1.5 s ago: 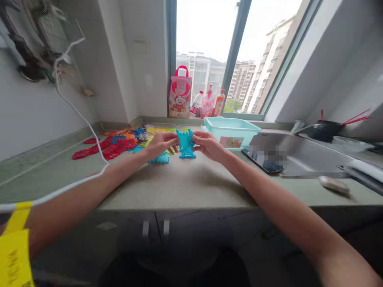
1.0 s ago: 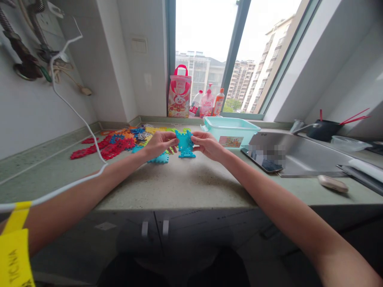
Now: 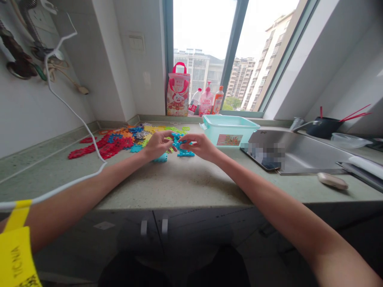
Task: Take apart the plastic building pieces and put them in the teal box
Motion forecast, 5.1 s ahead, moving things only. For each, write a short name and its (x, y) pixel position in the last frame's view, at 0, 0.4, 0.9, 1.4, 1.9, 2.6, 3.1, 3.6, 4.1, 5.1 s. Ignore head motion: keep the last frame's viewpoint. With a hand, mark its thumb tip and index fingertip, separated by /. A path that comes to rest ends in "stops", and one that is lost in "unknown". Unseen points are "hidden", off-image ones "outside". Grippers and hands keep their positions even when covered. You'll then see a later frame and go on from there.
teal plastic building piece: (179, 141) (179, 153) (184, 146) (180, 149) (185, 147) (188, 138) (204, 147) (203, 152) (223, 116) hidden
teal plastic building piece cluster: (186, 152) (176, 161) (174, 164) (185, 150) stops
left hand: (179, 143)/(179, 141) (176, 156)/(176, 157) (174, 159)/(171, 161) (176, 158)/(174, 158) unknown
right hand: (179, 147)/(178, 145) (178, 162)/(176, 161) (175, 169)/(176, 168) (175, 155)/(182, 159) (183, 151)/(178, 149) (193, 133)/(190, 132) (206, 139)/(201, 140) (204, 145)/(200, 145) (232, 108)/(232, 109) (212, 123)/(206, 122)

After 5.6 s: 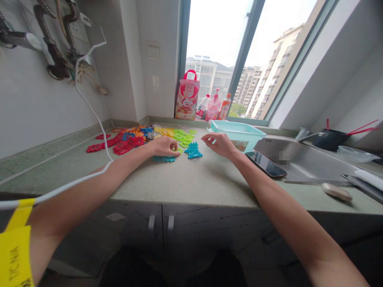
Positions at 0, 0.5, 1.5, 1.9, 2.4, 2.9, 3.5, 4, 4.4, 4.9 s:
lime green plastic building piece: hidden (179, 145) (192, 153) (190, 153) stops
left hand: (179, 154)/(175, 152) (183, 152)/(181, 146) (191, 159)/(189, 156) (190, 158)/(190, 155) (188, 154)/(188, 152) (188, 153)/(187, 152) (186, 157)/(185, 157) (186, 157)/(185, 158) (186, 157)/(184, 157) (187, 157)/(182, 157)
right hand: (206, 141)/(201, 141) (201, 141)/(199, 140) (194, 148)/(192, 149) (194, 144)/(192, 149) (191, 151)/(190, 151) (190, 152)/(190, 151) (190, 153)/(190, 151) stops

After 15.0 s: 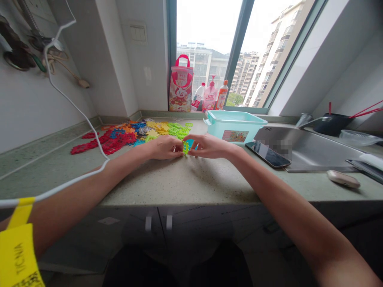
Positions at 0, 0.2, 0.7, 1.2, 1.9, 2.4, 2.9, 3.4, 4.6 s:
lime green plastic building piece: (186, 148) (185, 149) (185, 148) (184, 149) (184, 147) (178, 148) (173, 145) (172, 148) hidden
left hand: (182, 154)/(179, 155) (182, 155)/(180, 155) (182, 155)/(180, 156) (181, 153)/(180, 155) (181, 142)/(182, 140) (183, 154)/(182, 145) (180, 148)/(181, 146) (179, 155)/(178, 148) (166, 139)/(162, 139)
right hand: (190, 154)/(182, 144) (190, 155)/(182, 145) (190, 155)/(182, 145) (189, 156)/(181, 145) (192, 149)/(186, 144) (193, 143)/(188, 141) (194, 146)/(189, 142) (194, 147)/(188, 143) (194, 125)/(197, 130)

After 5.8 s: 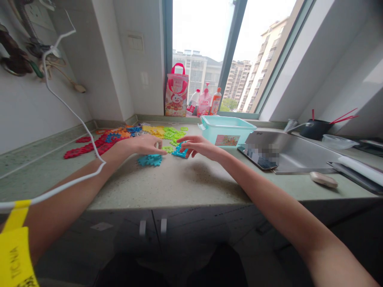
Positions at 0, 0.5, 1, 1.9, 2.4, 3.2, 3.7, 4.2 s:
left hand: (167, 154)/(159, 152) (169, 153)/(161, 152) (169, 153)/(162, 151) (173, 155)/(166, 153) (173, 155)/(165, 153) (172, 154)/(166, 153) stops
right hand: (180, 146)/(176, 143) (182, 145)/(178, 141) (183, 152)/(179, 148) (184, 155)/(178, 151) stops

